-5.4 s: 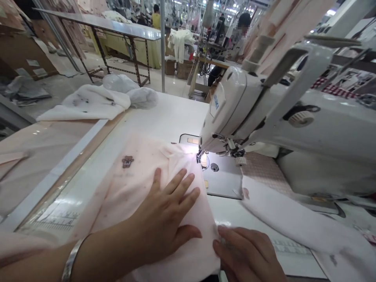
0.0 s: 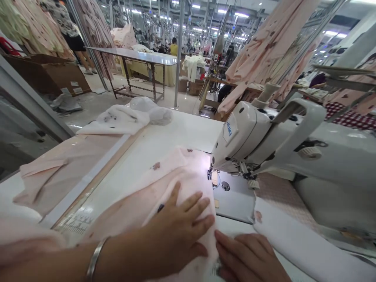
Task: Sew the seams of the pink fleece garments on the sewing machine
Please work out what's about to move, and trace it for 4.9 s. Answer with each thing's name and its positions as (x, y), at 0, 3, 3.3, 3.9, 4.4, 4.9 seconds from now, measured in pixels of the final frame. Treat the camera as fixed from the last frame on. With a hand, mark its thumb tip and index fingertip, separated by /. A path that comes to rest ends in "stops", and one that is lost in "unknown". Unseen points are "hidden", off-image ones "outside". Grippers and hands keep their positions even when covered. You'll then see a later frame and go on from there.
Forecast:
pink fleece garment with bear print: (159, 200) (140, 218) (138, 214) (147, 205) (152, 215) (138, 209)
left hand: (212, 257)/(216, 222) (185, 120)/(186, 118) (182, 198)/(189, 198) (199, 193)/(199, 197) (199, 190)/(197, 194) (200, 211)/(203, 203)

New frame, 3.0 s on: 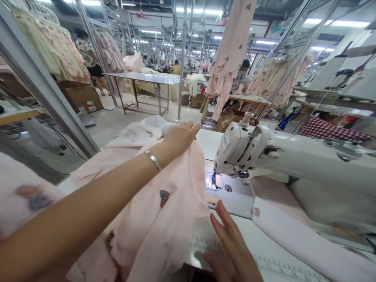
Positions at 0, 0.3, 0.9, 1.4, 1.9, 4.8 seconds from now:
pink fleece garment with bear print: (164, 208) (161, 206) (168, 200) (172, 207) (160, 203) (164, 180)
left hand: (194, 135)/(195, 133) (194, 195)/(199, 194) (207, 192)/(207, 195) (207, 189)/(205, 193) (208, 206)/(210, 201) (172, 207)/(184, 192)

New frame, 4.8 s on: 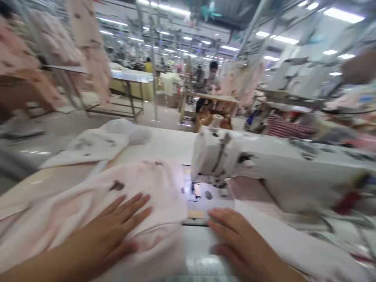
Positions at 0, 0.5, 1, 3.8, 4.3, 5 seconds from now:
pink fleece garment with bear print: (123, 208) (102, 225) (112, 221) (144, 239) (148, 242) (150, 245)
left hand: (136, 244)/(152, 217) (170, 218)/(173, 210) (172, 212)/(172, 218) unknown
right hand: (215, 243)/(207, 222) (187, 245)/(186, 248) (196, 214)/(191, 210) (198, 201)/(202, 205) (206, 205)/(199, 199) (200, 228)/(196, 204)

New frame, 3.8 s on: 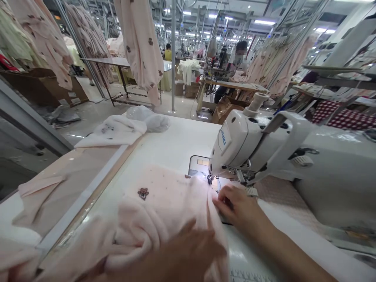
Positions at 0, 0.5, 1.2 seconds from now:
pink fleece garment with bear print: (162, 223) (166, 227) (167, 230)
right hand: (218, 197)/(222, 202) (228, 203)/(220, 195) (219, 225)/(215, 199)

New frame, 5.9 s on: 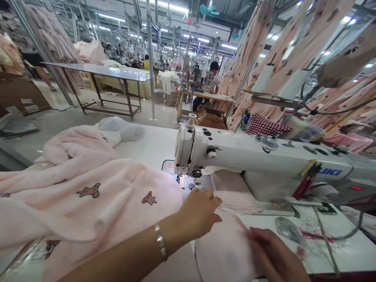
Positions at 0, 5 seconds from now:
pink fleece garment with bear print: (103, 200) (91, 183)
long pale pink fleece strip: (223, 247) (154, 221)
left hand: (219, 216)/(218, 209) (169, 195)/(173, 181)
right hand: (254, 243)/(249, 231) (180, 217)/(175, 218)

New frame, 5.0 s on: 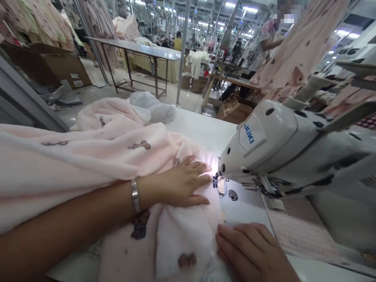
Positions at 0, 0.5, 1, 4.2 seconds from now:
pink fleece garment with bear print: (117, 168) (123, 139) (97, 175) (100, 191)
long pale pink fleece strip: (188, 235) (189, 182) (207, 236) (192, 261)
left hand: (209, 203)/(211, 184) (206, 161)/(211, 150) (204, 171)/(203, 157) (207, 215)/(203, 196)
right hand: (230, 247)/(218, 240) (219, 205)/(212, 196) (245, 244)/(244, 232) unknown

